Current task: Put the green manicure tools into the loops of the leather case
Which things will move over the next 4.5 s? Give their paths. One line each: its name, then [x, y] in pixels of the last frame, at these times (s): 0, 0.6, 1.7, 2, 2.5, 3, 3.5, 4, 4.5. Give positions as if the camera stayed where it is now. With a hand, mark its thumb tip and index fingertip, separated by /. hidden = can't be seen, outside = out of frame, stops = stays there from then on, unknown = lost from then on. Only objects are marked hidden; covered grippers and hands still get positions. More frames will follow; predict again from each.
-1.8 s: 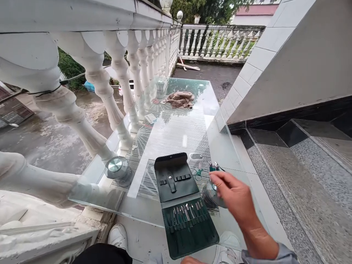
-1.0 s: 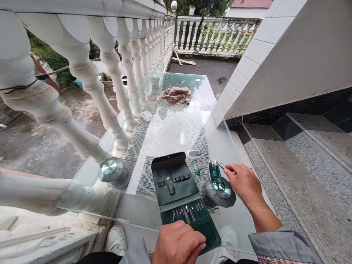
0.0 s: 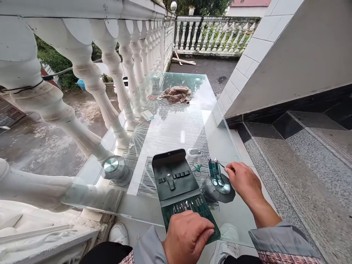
green cuticle nippers: [223, 166] hidden hidden hidden [222, 165] [227, 166] [226, 166] [202, 185] [195, 183]
green slanted nail clipper: [217, 167] [220, 166] [219, 167] [223, 164] [221, 174] [224, 176] stops
left hand: [213, 230]/[215, 232] [212, 232]/[213, 235] [211, 241]/[199, 206] [209, 239]/[198, 207] [208, 238]/[198, 209] [205, 237]/[197, 209] [208, 239]/[197, 210] stops
right hand: [226, 168]/[227, 172] [218, 166]/[214, 160] [218, 170]/[215, 162] [222, 168]/[218, 161] [223, 177]/[217, 170] [235, 172]/[233, 167] [229, 176]/[231, 167] [207, 192]/[204, 184] [197, 190]/[199, 183]

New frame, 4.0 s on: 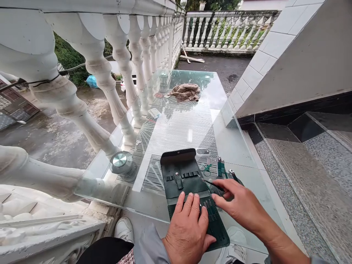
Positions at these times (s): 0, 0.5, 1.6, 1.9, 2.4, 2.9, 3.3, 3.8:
dark green leather case: [190, 198] [190, 198] [190, 198] [190, 198] [190, 198] [192, 201] [192, 195] [189, 188]
green cuticle nippers: [212, 185] [204, 183] [197, 177] [196, 177] [196, 177] [198, 177] [194, 173] [195, 173]
left hand: [217, 241]/[206, 209] [218, 241]/[206, 208] [217, 242]/[206, 208] [216, 241]/[207, 207] [216, 240]/[210, 205] [212, 237]/[206, 206] [212, 211]/[206, 201] [208, 201]/[206, 194]
right hand: [218, 193]/[214, 183] [207, 190]/[208, 183] [202, 190]/[202, 186] [200, 190]/[203, 185] [194, 188]/[200, 180] [203, 187]/[206, 182] [210, 180]/[204, 182] [230, 158]/[228, 157]

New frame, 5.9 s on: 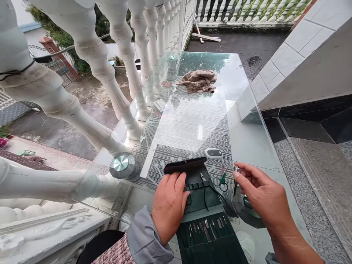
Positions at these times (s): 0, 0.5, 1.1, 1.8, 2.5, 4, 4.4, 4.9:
dark green leather case: [202, 213] [211, 219] [212, 224] [210, 225] [217, 230] [213, 227] stops
green slanted nail clipper: [259, 195] [259, 195] [259, 195] [261, 193] [264, 192] [252, 192] [217, 192] [205, 188]
large green nail clipper: [236, 180] [208, 184] [197, 188] [196, 200] [194, 196] stops
left hand: [186, 189]/[187, 174] [209, 230]/[211, 221] [211, 226]/[209, 214] [191, 192]/[192, 190] [225, 242]/[230, 239] [224, 250]/[222, 238] [223, 251]/[221, 237] [224, 253]/[221, 237]
right hand: [234, 173]/[233, 166] [213, 177]/[213, 169] [200, 188]/[196, 183] [226, 181]/[217, 171] [266, 191]/[264, 188] [258, 186]/[257, 178] [222, 187]/[221, 180] [205, 182]/[204, 178]

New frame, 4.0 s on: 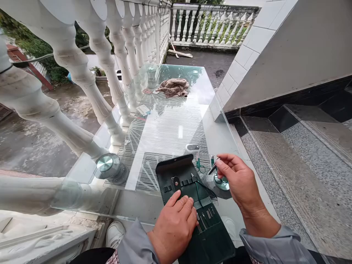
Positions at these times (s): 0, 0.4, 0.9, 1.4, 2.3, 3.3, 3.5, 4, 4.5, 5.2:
green slanted nail clipper: [214, 166] [191, 173] [182, 172] [179, 172] [182, 176] [185, 180] stops
left hand: [199, 219]/[197, 211] [198, 220]/[197, 210] [199, 222]/[197, 211] [198, 221]/[197, 211] [197, 221]/[196, 211] [200, 212]/[198, 202] [199, 210]/[199, 201] [198, 207]/[197, 198] [199, 207]/[199, 199] [197, 211]/[197, 202]
right hand: [217, 160]/[217, 157] [193, 168]/[194, 163] [181, 167]/[180, 165] [179, 167]/[176, 165] [182, 169]/[180, 169] [228, 167]/[227, 168] [218, 174]/[221, 175] [226, 181]/[225, 180] [225, 173]/[222, 169] [211, 163]/[209, 158]

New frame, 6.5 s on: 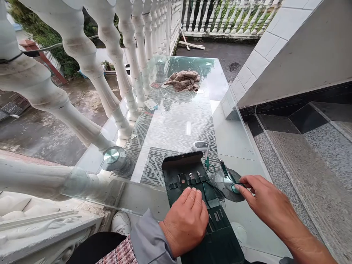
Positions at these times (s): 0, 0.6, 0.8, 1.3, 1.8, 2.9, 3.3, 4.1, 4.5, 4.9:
larger green manicure scissors: [234, 181] [237, 180] [237, 182] [237, 182] [239, 186] [209, 195] [208, 194] [205, 191] [203, 188] [204, 188]
right hand: [238, 185]/[242, 188] [239, 187]/[243, 190] [242, 190]/[244, 190] [244, 190]/[245, 192] [245, 190]/[245, 193] [215, 199]/[218, 205] [210, 195]/[211, 201] [217, 200]/[211, 197] [213, 195]/[211, 196] [214, 194]/[215, 200]

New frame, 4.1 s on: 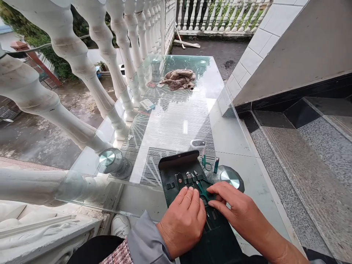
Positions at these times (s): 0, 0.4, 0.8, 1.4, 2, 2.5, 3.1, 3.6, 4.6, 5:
right hand: [214, 199]/[208, 196] [209, 193]/[208, 195] [211, 193]/[211, 199] [214, 199]/[210, 197] [210, 197]/[206, 198] [207, 195]/[203, 202] [214, 193]/[206, 191] [211, 196]/[205, 192] [206, 197]/[208, 206] [207, 199]/[207, 205]

